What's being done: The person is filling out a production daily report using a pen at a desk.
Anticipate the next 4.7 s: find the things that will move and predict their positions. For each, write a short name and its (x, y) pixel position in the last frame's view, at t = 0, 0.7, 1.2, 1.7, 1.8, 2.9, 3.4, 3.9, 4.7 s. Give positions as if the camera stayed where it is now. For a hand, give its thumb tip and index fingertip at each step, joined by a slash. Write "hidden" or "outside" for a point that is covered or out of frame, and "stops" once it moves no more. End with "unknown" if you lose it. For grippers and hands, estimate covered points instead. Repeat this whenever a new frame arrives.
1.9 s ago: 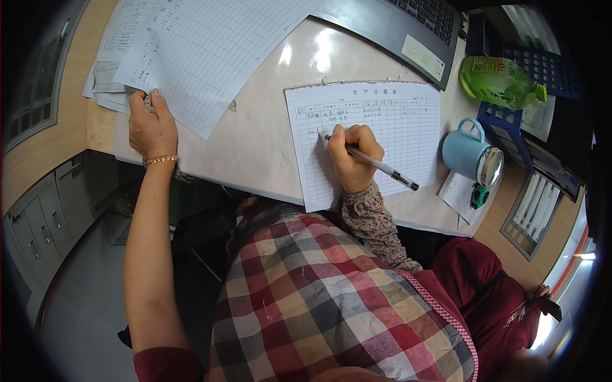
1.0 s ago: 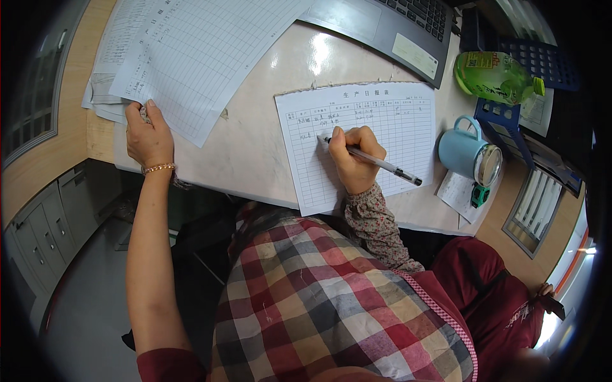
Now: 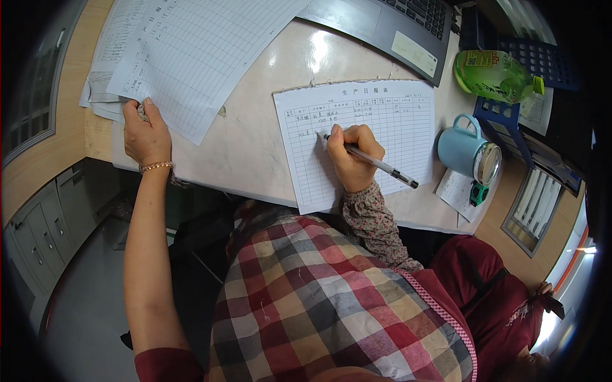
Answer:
clear pen with black ends: (373, 160) (376, 161) (376, 161) (378, 160) (376, 160) (382, 158) (387, 153) (380, 157) (382, 157)
right hand: (333, 129)/(344, 144) (336, 127)/(347, 143) (336, 128)/(347, 145) (337, 128)/(348, 145) (336, 127)/(348, 144) (344, 125)/(355, 140) (348, 124)/(357, 140) (340, 126)/(352, 142) (342, 124)/(354, 140)

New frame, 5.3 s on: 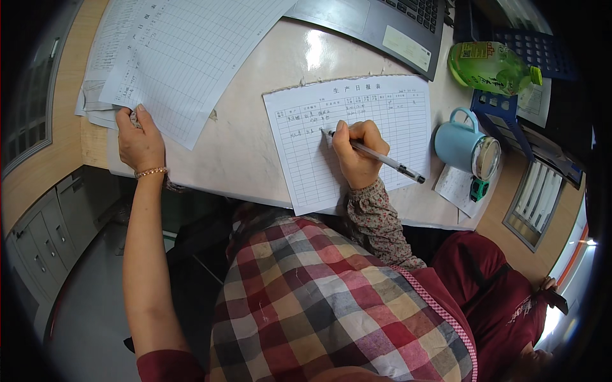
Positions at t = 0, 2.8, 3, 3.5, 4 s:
clear pen with black ends: (380, 157) (383, 154) (383, 156) (399, 152) (393, 144)
right hand: (339, 124)/(351, 141) (343, 123)/(354, 139) (344, 124)/(354, 140) (367, 120)/(374, 136) (356, 115)/(365, 131)

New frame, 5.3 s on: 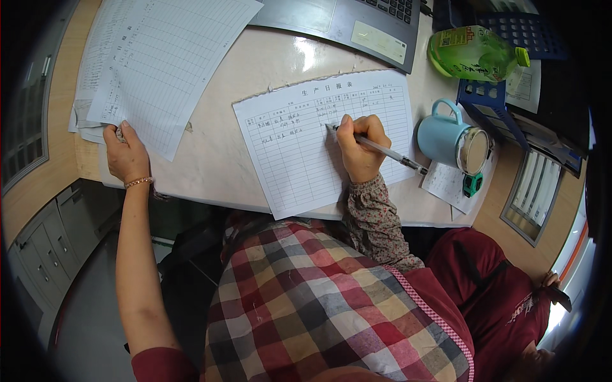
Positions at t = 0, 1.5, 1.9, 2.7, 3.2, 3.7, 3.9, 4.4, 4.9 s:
clear pen with black ends: (381, 148) (384, 143) (387, 144) (390, 147) (390, 148) (412, 140) (408, 139) (407, 140) (404, 142)
right hand: (342, 119)/(352, 135) (348, 116)/(358, 131) (350, 117)/(359, 132) (355, 116)/(363, 133) (356, 115)/(364, 132) (381, 109)/(386, 125) (377, 110)/(383, 125) (374, 110)/(380, 126) (369, 113)/(377, 128)

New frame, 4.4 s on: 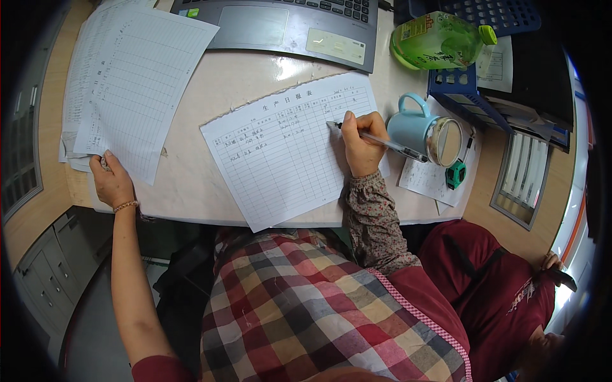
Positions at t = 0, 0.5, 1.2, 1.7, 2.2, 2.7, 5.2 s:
clear pen with black ends: (382, 140) (379, 143) (380, 141) (380, 140) (390, 138) (340, 168) (330, 164)
left hand: (108, 151)/(100, 156) (109, 151)/(101, 155) (109, 150)/(101, 154) (109, 150)/(101, 155) (111, 150)/(103, 154) (121, 144)/(114, 147) (119, 146)/(111, 150)
right hand: (346, 115)/(354, 130) (341, 119)/(351, 132) (341, 116)/(352, 131) (344, 114)/(353, 128) (359, 112)/(365, 126) (300, 144)/(312, 155) (283, 144)/(299, 157)

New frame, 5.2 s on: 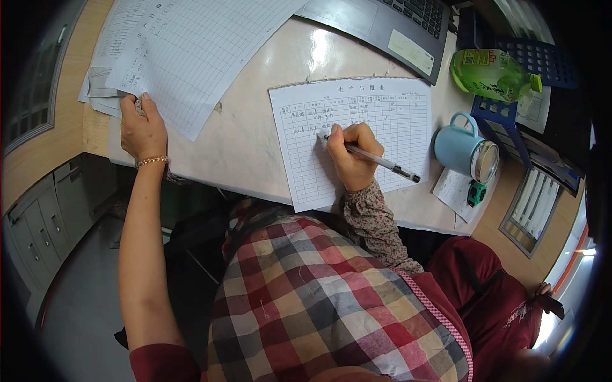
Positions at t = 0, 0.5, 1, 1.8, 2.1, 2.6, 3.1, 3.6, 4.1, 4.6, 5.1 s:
clear pen with black ends: (375, 159) (375, 160) (381, 152) (378, 160) (378, 160) (385, 162) (382, 160) (382, 159) (383, 159) (409, 156) (401, 156)
right hand: (333, 128)/(345, 145) (337, 128)/(347, 144) (342, 127)/(354, 142) (337, 128)/(349, 144) (338, 129)/(350, 145) (342, 129)/(352, 146) (342, 127)/(353, 145) (342, 127)/(353, 145) (343, 128)/(355, 146) (379, 122)/(386, 138) (369, 124)/(376, 138)

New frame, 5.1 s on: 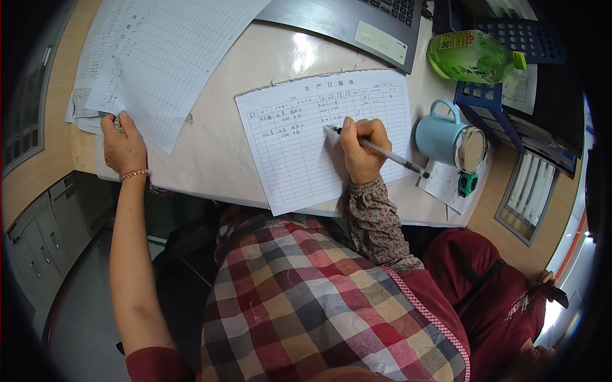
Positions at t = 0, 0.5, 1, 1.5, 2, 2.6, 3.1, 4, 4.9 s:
clear pen with black ends: (382, 151) (383, 147) (381, 148) (384, 150) (383, 149) (391, 145) (387, 148) (371, 157) hidden
right hand: (347, 121)/(355, 135) (342, 120)/(352, 136) (343, 120)/(353, 137) (349, 119)/(358, 136) (346, 121)/(355, 137) (354, 117)/(362, 133) (352, 119)/(359, 134) (333, 127)/(343, 141) unknown

